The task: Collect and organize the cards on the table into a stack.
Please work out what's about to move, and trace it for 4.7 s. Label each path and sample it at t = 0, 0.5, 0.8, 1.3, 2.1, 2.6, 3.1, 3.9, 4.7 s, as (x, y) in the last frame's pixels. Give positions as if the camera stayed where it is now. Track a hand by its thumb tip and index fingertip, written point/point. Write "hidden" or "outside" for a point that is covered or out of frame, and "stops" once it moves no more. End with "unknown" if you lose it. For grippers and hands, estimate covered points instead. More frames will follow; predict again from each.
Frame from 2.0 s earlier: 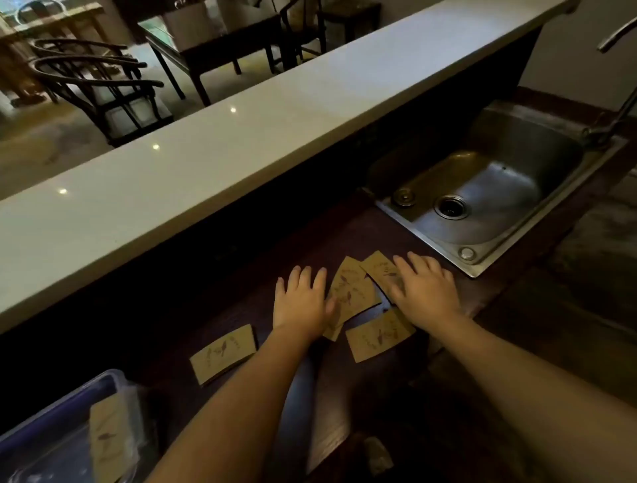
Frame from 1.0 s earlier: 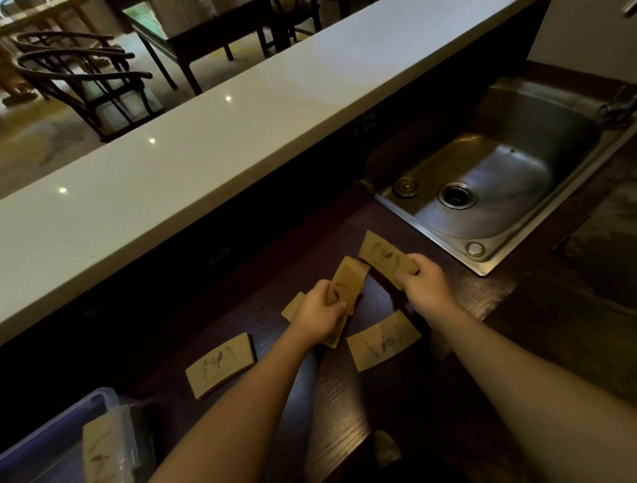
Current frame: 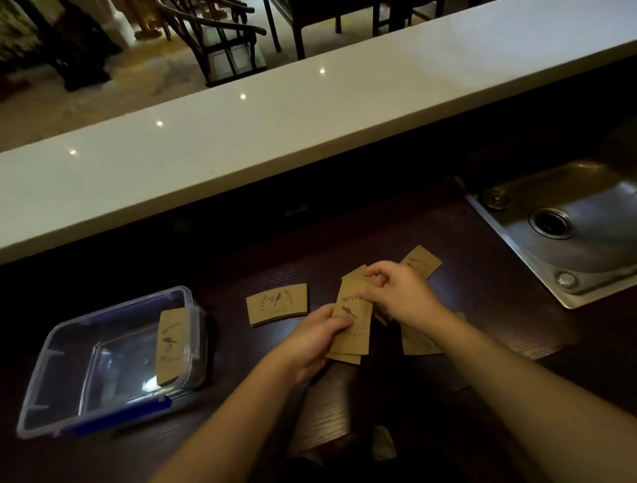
brown printed card (grows into a stack): (345, 331) (351, 324) (354, 322) (349, 329) (331, 324) (333, 327) (348, 334) (319, 328) (321, 330)
brown printed card: (420, 342) (429, 336) (436, 336) (354, 323) hidden hidden hidden hidden hidden
brown printed card: (419, 265) (419, 265) (419, 265) (419, 265) (411, 274) (403, 267) (346, 321) hidden hidden
left hand: (352, 319)/(359, 311) (349, 324)/(354, 311) (347, 321)/(354, 308) (339, 316)/(352, 316) (328, 323)/(332, 314) (330, 326)/(336, 313) (341, 319)/(349, 314) (310, 322)/(318, 311) (321, 332)/(333, 313)
right hand: (356, 291)/(361, 272) (440, 346)/(436, 304) (443, 340)/(454, 329) (360, 331)/(368, 335) (400, 284)/(435, 254) (416, 250)/(411, 242) (342, 296)/(346, 287) (373, 286)/(368, 282) (330, 311)/(320, 301)

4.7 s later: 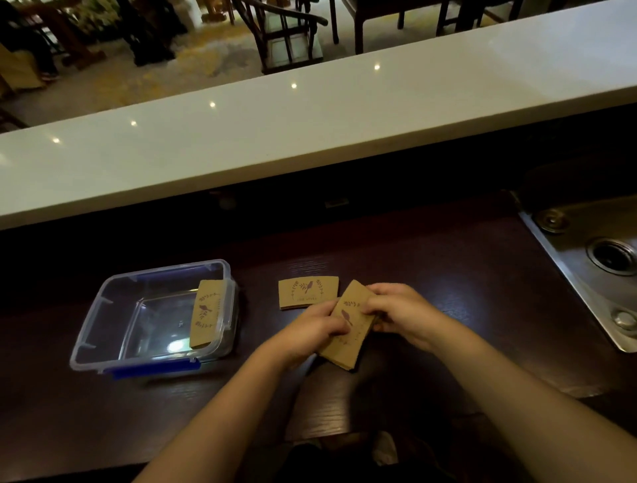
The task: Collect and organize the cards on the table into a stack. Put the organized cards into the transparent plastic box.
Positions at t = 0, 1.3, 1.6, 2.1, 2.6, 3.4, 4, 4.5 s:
brown printed card (grows into a stack): (349, 325) (311, 289) (310, 294) (311, 296) (316, 300) (300, 291) (181, 280) (149, 288)
left hand: (350, 326)/(364, 310) (299, 298)/(298, 274) (302, 302)/(298, 286) (301, 312)/(308, 273) (303, 317)/(306, 278) (292, 301)/(292, 275) (176, 284)/(183, 279) (142, 289)/(150, 288)
right hand: (360, 308)/(351, 296) (322, 290)/(333, 259) (327, 304)/(316, 262) (330, 311)/(320, 275) (329, 312)/(325, 277) (315, 283)/(326, 225) (190, 273)/(177, 267) (219, 260)/(215, 261)

